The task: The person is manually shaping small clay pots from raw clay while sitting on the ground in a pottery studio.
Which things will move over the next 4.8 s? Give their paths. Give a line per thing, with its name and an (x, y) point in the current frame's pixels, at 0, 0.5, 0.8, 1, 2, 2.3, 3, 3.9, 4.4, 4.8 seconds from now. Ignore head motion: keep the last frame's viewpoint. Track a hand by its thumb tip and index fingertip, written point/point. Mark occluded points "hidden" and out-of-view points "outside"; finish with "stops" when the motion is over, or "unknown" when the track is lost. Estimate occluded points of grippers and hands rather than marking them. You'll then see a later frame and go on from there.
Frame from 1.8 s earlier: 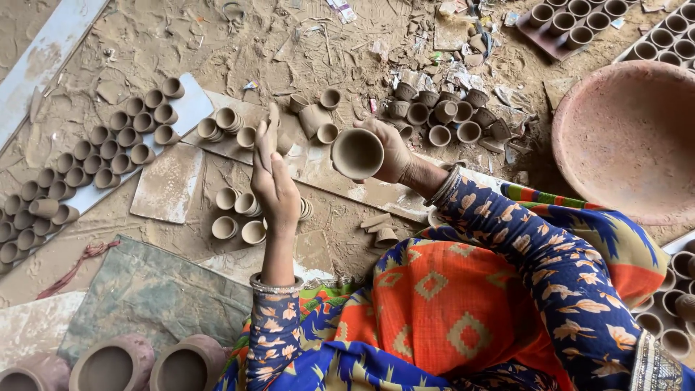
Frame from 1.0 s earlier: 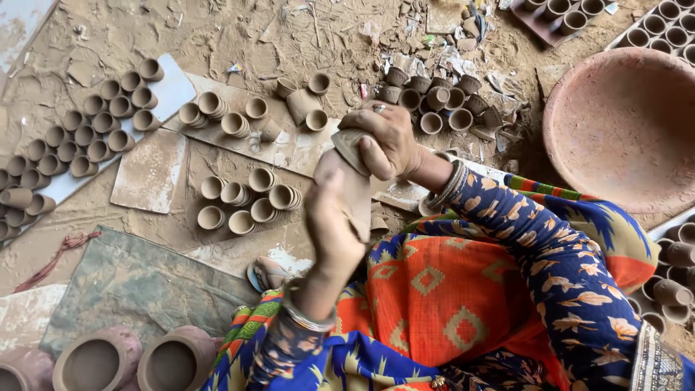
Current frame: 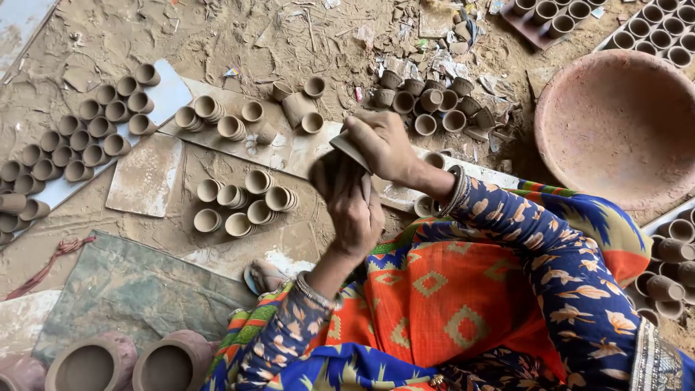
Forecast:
small ribbed clay cup: (350, 148) (346, 142) (353, 166) (350, 157) (380, 134) (365, 136) (353, 141) (352, 143) (357, 160) (364, 134)
flat clay-coated smoothing sheet: (335, 174) (341, 169) (350, 195) (310, 164) (284, 158) (322, 150) (338, 179) (341, 173) (317, 165) (356, 178)
left hand: (374, 177)/(370, 155) (365, 165)/(357, 149) (364, 186)/(361, 161) (354, 183)/(352, 163) (314, 167)/(314, 124) (377, 170)/(380, 143) (366, 173)/(367, 152) (371, 169)/(362, 145) (365, 186)/(357, 163) (362, 173)/(370, 153)
right hand: (353, 120)/(352, 139) (351, 118)/(347, 130) (348, 144)/(344, 146) (340, 130)/(343, 145) (373, 106)/(351, 139) (372, 105)/(350, 121) (342, 133)/(342, 131) (354, 113)/(343, 130) (345, 132)/(347, 150) (358, 118)/(353, 122)

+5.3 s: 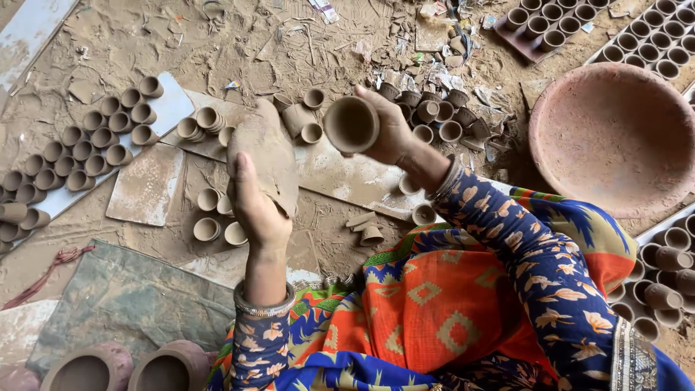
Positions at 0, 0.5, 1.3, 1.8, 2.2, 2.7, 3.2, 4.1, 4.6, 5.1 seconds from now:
small ribbed clay cup: (351, 124) (348, 81) (336, 126) (352, 148) (348, 137) (339, 148) (345, 150) hidden hidden (338, 157)
flat clay-coated smoothing sheet: (266, 155) (284, 145) (276, 154) (272, 153) (275, 149) (301, 138) (324, 135) (294, 145) (309, 137) (292, 135)
left hand: (235, 157)/(240, 127) (266, 145)/(279, 119) (256, 145)/(265, 122) (243, 150)/(251, 124) (252, 151)/(254, 126) (305, 152)/(304, 113) (328, 160)/(323, 119) (342, 173)/(327, 124) (353, 168)/(341, 128) (328, 158)/(317, 120)
right hand: (362, 86)/(338, 108) (335, 109)/(323, 89) (347, 106)/(328, 105) (342, 110)/(323, 146) (354, 106)/(322, 127) (351, 118)/(322, 133) (352, 132)/(329, 131) (338, 137)/(328, 142) (341, 125)/(345, 134) (340, 131)/(335, 145)

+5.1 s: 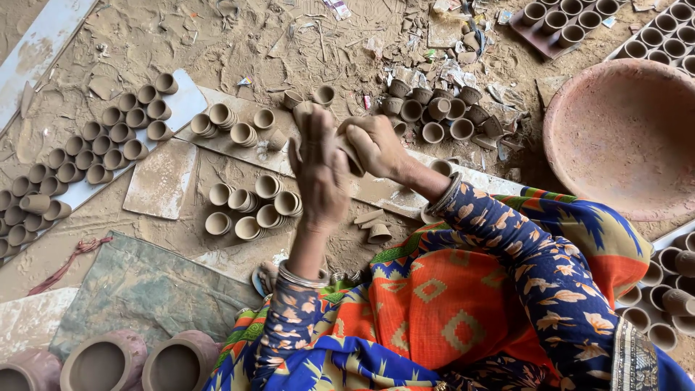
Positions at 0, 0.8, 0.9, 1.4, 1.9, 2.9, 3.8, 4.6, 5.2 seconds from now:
small ribbed clay cup: (350, 153) (353, 121) (343, 119) (335, 123) (324, 111) (319, 124) (317, 133) (339, 145) (328, 152)
flat clay-coated smoothing sheet: (305, 130) (294, 140) (311, 145) (308, 152) (301, 152) (302, 155) (300, 149) (287, 142) (299, 140)
left hand: (340, 154)/(330, 116) (282, 146)/(279, 96) (293, 146)/(296, 102) (284, 144)/(298, 110) (274, 142)/(291, 109) (272, 140)/(290, 107) (271, 135)/(295, 102) (327, 145)/(320, 113) (273, 139)/(286, 123)
right hand: (352, 127)/(348, 142) (371, 78)/(333, 107) (369, 81)/(326, 100) (356, 93)/(327, 111) (351, 99)/(322, 112) (333, 125)/(316, 113) (327, 160)/(317, 141) (339, 161)/(332, 147) (343, 169)/(333, 157)

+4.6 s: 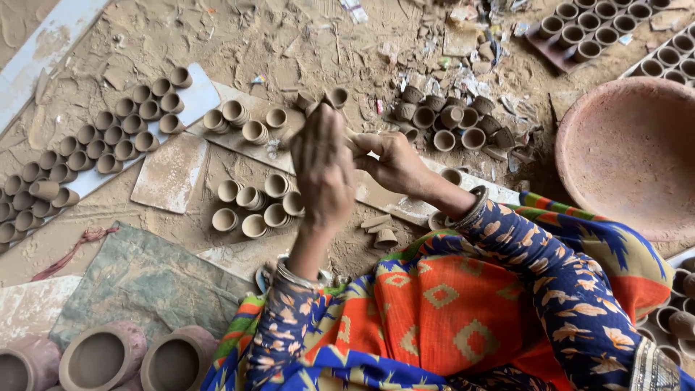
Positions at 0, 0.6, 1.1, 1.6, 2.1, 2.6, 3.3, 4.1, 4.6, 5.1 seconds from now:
small ribbed clay cup: (352, 144) (340, 151) (335, 140) (351, 139) (340, 141) (337, 133) (337, 152) (330, 162) (329, 147) (343, 133)
flat clay-coated smoothing sheet: (301, 139) (311, 138) (335, 170) (300, 128) (316, 129) (321, 142) (317, 124) (320, 126) (317, 124) (314, 126)
left hand: (341, 144)/(335, 111) (285, 135)/(298, 120) (301, 136)/(323, 125) (345, 154)/(329, 114) (324, 136)/(312, 93) (295, 127)/(310, 96) (319, 133)/(310, 93) (292, 125)/(300, 89) (283, 122)/(305, 89) (309, 143)/(308, 96)
right hand: (351, 160)/(344, 146) (354, 169)/(345, 156) (344, 166)/(335, 146) (346, 158)/(337, 144) (347, 163)/(340, 150) (348, 154)/(335, 134) (344, 176)/(340, 166) (346, 184)/(337, 172) (343, 167)/(331, 144) (347, 156)/(338, 141)

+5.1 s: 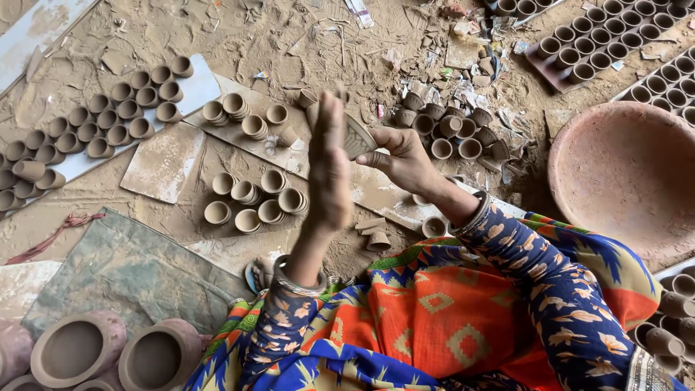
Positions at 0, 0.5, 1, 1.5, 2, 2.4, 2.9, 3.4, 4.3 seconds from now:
small ribbed clay cup: (356, 138) (372, 134) (360, 135) (340, 158) (349, 138) (346, 139) (345, 142) (343, 146) (327, 199)
flat clay-coated smoothing sheet: (335, 128) (354, 145) (336, 137) (332, 125) (331, 144) (318, 131) (317, 146) (315, 150) (314, 151)
left hand: (329, 145)/(330, 97) (368, 150)/(339, 108) (344, 142)/(322, 104) (299, 117)/(309, 87) (301, 121)/(330, 89) (288, 118)/(316, 83) (355, 149)/(346, 103) (279, 124)/(302, 94) (279, 176)/(306, 120)
right hand: (359, 161)/(351, 146) (368, 153)/(363, 147) (359, 158)/(356, 152) (350, 182)/(344, 171) (362, 154)/(349, 128) (358, 165)/(350, 148) (356, 161)/(353, 151) (367, 137)/(343, 128) (343, 208)/(339, 153)

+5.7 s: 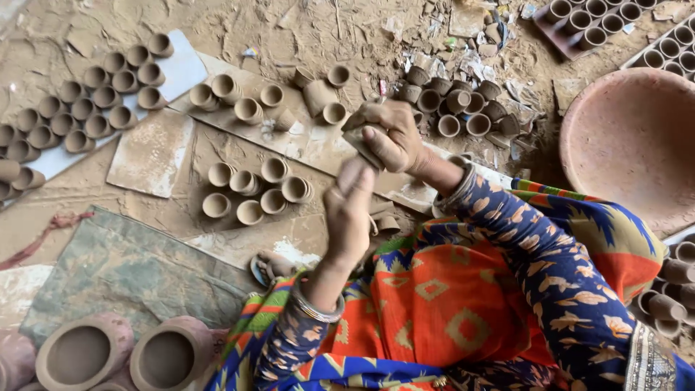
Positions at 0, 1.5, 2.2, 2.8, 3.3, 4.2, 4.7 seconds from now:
small ribbed clay cup: (363, 143) (374, 127) (366, 99) (372, 124) (369, 112) (391, 112) (368, 121)
flat clay-coated smoothing sheet: (353, 176) (318, 132) (356, 128) (348, 145) (351, 137) (373, 153) (368, 159)
left hand: (381, 179)/(379, 157) (371, 155)/(380, 123) (376, 125)/(376, 119) (388, 150)/(384, 129) (381, 137)/(379, 118) (384, 148)/(396, 128) (385, 156)/(388, 138)
right hand: (362, 132)/(348, 130) (369, 92)/(352, 104) (372, 82)/(371, 100) (376, 95)/(366, 110) (375, 87)/(362, 102) (402, 93)/(378, 91) (370, 100)/(362, 109)

